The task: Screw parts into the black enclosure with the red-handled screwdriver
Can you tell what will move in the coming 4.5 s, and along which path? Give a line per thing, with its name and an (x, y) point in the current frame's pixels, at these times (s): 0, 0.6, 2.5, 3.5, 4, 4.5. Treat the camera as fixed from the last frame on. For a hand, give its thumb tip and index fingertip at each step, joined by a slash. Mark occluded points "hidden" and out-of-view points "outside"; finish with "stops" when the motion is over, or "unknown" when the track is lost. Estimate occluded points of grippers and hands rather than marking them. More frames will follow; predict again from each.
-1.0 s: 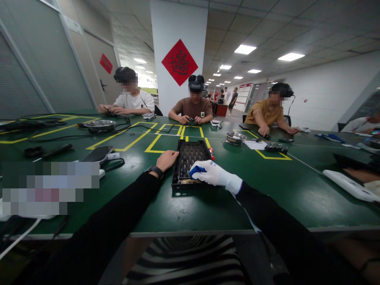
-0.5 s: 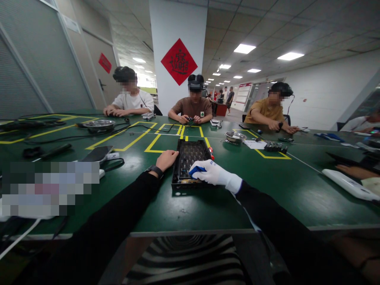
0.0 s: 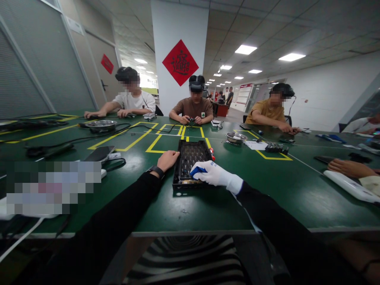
left hand: (180, 152)/(177, 160) (180, 152)/(177, 160) (180, 152)/(177, 161) (178, 153)/(176, 161) (189, 153)/(189, 152) (189, 153)/(190, 153)
right hand: (196, 176)/(192, 176) (196, 177)/(192, 176) (207, 155)/(198, 149) (183, 156)/(182, 154) (192, 149)/(194, 152) (193, 148)/(193, 154)

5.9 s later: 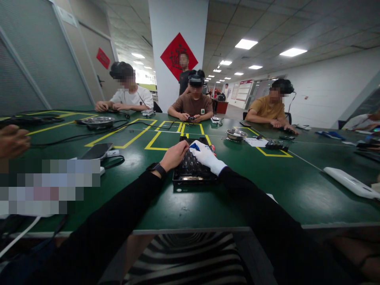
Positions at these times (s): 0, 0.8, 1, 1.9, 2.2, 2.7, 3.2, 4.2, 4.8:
left hand: (188, 148)/(189, 150) (189, 149)/(189, 151) (187, 147)/(187, 148) (181, 150)/(177, 156) stops
right hand: (192, 149)/(192, 150) (194, 148)/(194, 151) (193, 149)/(192, 152) (185, 172)/(183, 173) (186, 173)/(185, 174) (184, 173)/(183, 174) (185, 173)/(183, 176) (184, 173)/(183, 172) (185, 152)/(187, 154)

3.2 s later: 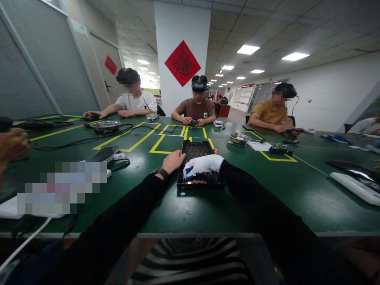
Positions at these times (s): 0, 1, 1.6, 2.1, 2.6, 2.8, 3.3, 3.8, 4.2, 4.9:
red-handled screwdriver: (216, 152) (216, 152) (216, 152) (216, 152) (216, 152) (216, 152) (219, 154) (241, 114) (232, 130) (215, 141)
left hand: (185, 154)/(181, 159) (185, 154)/(181, 160) (185, 154)/(181, 159) (185, 154)/(181, 159) (185, 154)/(181, 159) (184, 155)/(181, 160) (183, 154)/(180, 159) (188, 150)/(185, 156) (198, 155)/(196, 167) (203, 170)/(195, 173)
right hand: (189, 177)/(188, 179) (189, 177)/(188, 176) (190, 156)/(191, 158) (188, 179)/(190, 173) (199, 147)/(200, 147) (215, 150)/(219, 150) (217, 158)/(220, 156) (220, 123)/(222, 121) (206, 141)/(204, 140) (203, 144)/(198, 146)

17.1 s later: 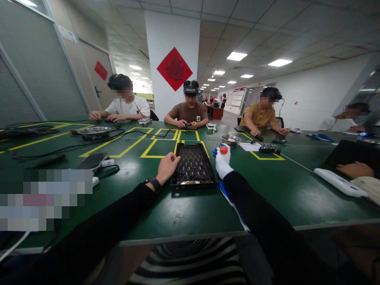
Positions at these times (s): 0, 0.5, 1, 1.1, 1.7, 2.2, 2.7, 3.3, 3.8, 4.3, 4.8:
red-handled screwdriver: (223, 150) (218, 152) (213, 154) (213, 154) hidden hidden hidden hidden hidden hidden hidden
left hand: (179, 157)/(176, 162) (177, 160)/(174, 161) (176, 160)/(174, 161) (176, 160)/(174, 161) (176, 160)/(174, 160) (178, 160)/(175, 160) (182, 158)/(179, 156) (187, 163)/(188, 163) stops

